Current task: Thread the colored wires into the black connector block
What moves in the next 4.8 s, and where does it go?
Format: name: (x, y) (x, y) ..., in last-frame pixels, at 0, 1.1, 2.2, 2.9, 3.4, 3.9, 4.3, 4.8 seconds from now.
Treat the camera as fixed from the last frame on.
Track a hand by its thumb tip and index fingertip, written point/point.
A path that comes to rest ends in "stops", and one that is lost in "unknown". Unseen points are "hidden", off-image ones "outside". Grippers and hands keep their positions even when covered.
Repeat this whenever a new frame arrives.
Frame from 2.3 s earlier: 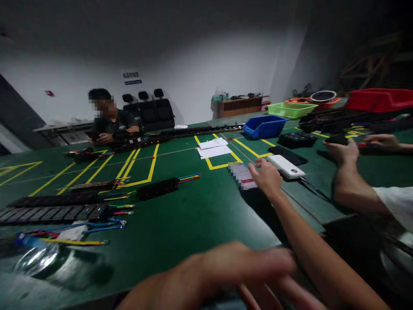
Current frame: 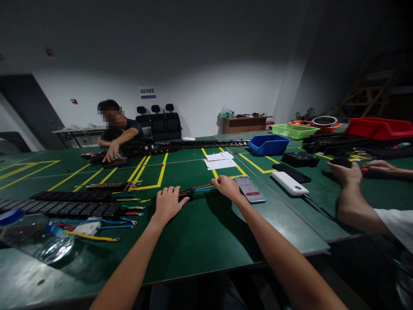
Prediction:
bundle of colored wires: (204, 189) (202, 187) (196, 191) (197, 189) (197, 188) (190, 186) (195, 191) (192, 189)
right hand: (213, 180)/(217, 185) (212, 178)/(212, 182) (213, 180)/(217, 190) (215, 182)/(217, 184) (214, 182)/(215, 182) (210, 181)/(204, 169) (212, 184)/(214, 188) (211, 178)/(210, 172)

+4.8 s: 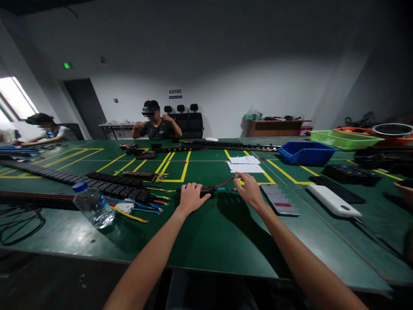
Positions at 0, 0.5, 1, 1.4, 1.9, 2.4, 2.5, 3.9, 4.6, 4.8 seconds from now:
right hand: (236, 179)/(234, 173) (233, 183)/(235, 184) (234, 179)/(233, 179) (230, 181)/(231, 174) (231, 185)/(234, 186) (232, 186)/(237, 192) (232, 186)/(238, 191) (233, 187)/(237, 190) (235, 187)/(236, 187) (235, 188)/(236, 192)

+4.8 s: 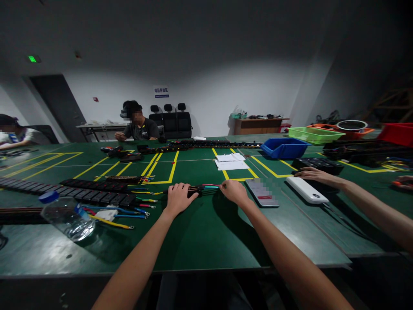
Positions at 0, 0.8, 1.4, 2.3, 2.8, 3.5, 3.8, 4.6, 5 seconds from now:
right hand: (221, 186)/(223, 190) (221, 179)/(218, 170) (220, 184)/(222, 189) (221, 183)/(221, 183) (222, 183)/(224, 181) (224, 178)/(223, 176) (224, 180)/(221, 174) (224, 180)/(224, 181) (224, 179)/(221, 174)

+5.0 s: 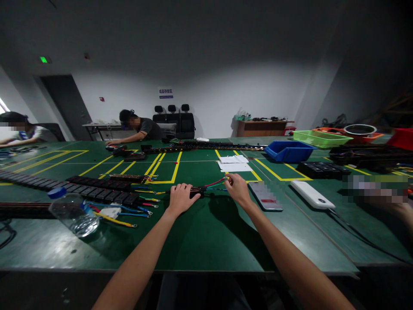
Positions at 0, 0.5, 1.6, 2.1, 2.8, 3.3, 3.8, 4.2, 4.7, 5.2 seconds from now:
right hand: (227, 180)/(224, 175) (228, 184)/(229, 177) (224, 179)/(220, 172) (226, 184)/(226, 187) (225, 178)/(220, 173) (224, 186)/(224, 187) (226, 177)/(221, 173) (229, 181)/(228, 179) stops

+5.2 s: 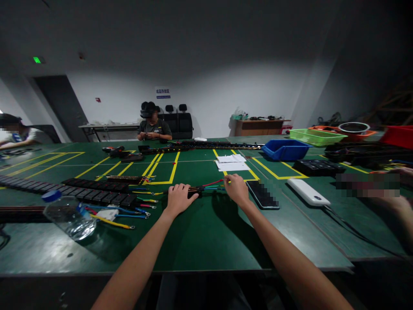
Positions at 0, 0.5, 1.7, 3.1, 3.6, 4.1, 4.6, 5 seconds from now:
right hand: (226, 180)/(224, 179) (221, 184)/(226, 187) (221, 184)/(227, 185) (225, 183)/(223, 182) (226, 183)/(225, 185) (224, 186)/(224, 188) (223, 185)/(225, 188) (223, 180)/(226, 180)

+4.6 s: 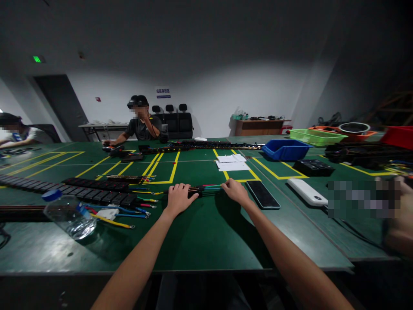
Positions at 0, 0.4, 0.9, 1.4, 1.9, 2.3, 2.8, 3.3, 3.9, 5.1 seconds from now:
right hand: (223, 184)/(225, 187) (223, 180)/(226, 180) (224, 183)/(224, 185) (225, 186)/(224, 188) (223, 186)/(226, 187) (225, 181)/(226, 184) (225, 182)/(226, 181) (226, 182)/(224, 179) (225, 182)/(223, 180) (222, 183)/(224, 185)

